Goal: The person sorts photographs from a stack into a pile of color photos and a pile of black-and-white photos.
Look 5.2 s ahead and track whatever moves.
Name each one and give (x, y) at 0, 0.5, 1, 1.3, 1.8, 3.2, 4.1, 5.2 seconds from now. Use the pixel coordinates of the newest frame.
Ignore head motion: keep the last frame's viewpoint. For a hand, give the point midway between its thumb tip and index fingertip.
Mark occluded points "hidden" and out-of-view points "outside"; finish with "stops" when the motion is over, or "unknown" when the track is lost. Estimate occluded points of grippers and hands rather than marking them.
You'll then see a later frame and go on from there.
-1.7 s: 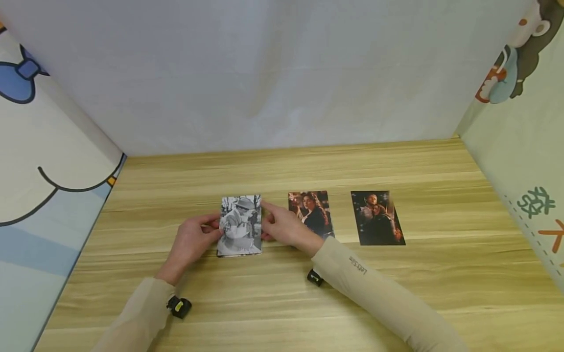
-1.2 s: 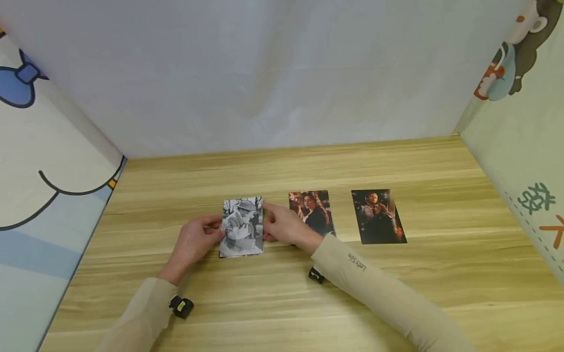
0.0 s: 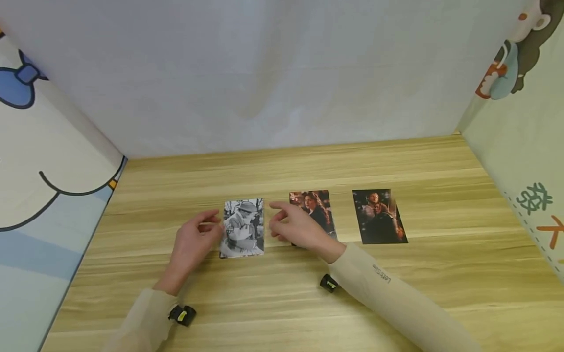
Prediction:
left hand: (221, 215) (235, 210) (256, 212) (268, 211) (285, 213) (293, 216) (289, 212) (288, 209)
right hand: (268, 211) (281, 208) (303, 208) (313, 209) (323, 212) (322, 212) (327, 209) (329, 205)

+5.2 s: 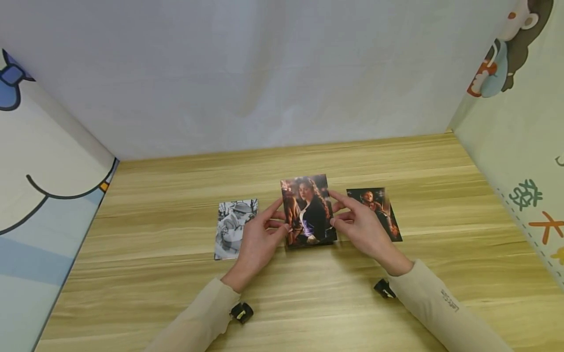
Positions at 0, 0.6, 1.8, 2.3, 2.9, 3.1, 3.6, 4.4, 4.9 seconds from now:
color photo of a woman in a dark jacket: (308, 209) (314, 209) (341, 212) (352, 212) (365, 211) (368, 212) (374, 212) (382, 212) (386, 210)
left hand: (282, 209) (287, 210) (311, 213) (321, 213) (332, 212) (335, 213) (341, 213) (349, 213) (352, 211)
right hand: (324, 204) (330, 204) (356, 209) (367, 208) (379, 208) (382, 208) (389, 207) (395, 206) (398, 205)

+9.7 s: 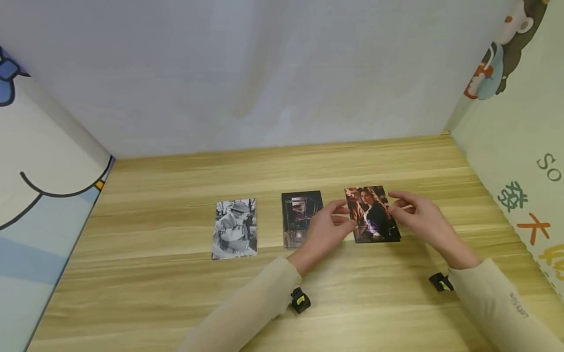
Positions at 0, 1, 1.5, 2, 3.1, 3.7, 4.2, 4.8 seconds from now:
left hand: (342, 208) (284, 210) (283, 213) (283, 216) (283, 219) (283, 218) (282, 215) (282, 212)
right hand: (379, 199) (338, 203) (322, 206) (320, 209) (316, 211) (317, 207) (319, 204) (323, 203)

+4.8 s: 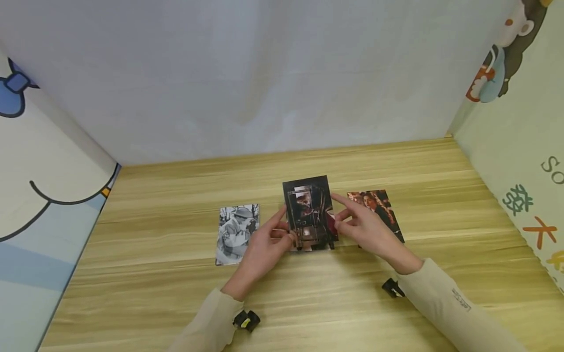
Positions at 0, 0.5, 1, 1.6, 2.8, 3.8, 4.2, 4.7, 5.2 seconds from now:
dark color photo of a vintage car: (309, 212) (311, 210) (312, 209) (319, 209) (354, 208) (379, 208) stops
left hand: (286, 217) (284, 213) (283, 212) (289, 214) (320, 211) (345, 210) (349, 210) stops
right hand: (327, 207) (331, 206) (332, 205) (340, 206) (374, 206) (399, 206) (401, 204) (397, 202) (396, 202)

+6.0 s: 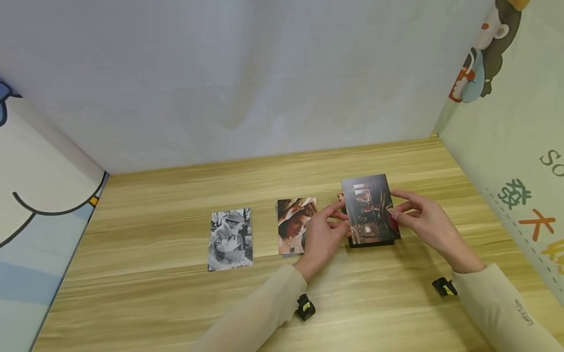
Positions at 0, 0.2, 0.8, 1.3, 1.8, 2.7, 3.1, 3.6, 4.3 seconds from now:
right hand: (383, 202) (382, 202) (381, 202) (380, 204) (375, 206) (375, 208) (374, 209) (376, 206) (371, 198)

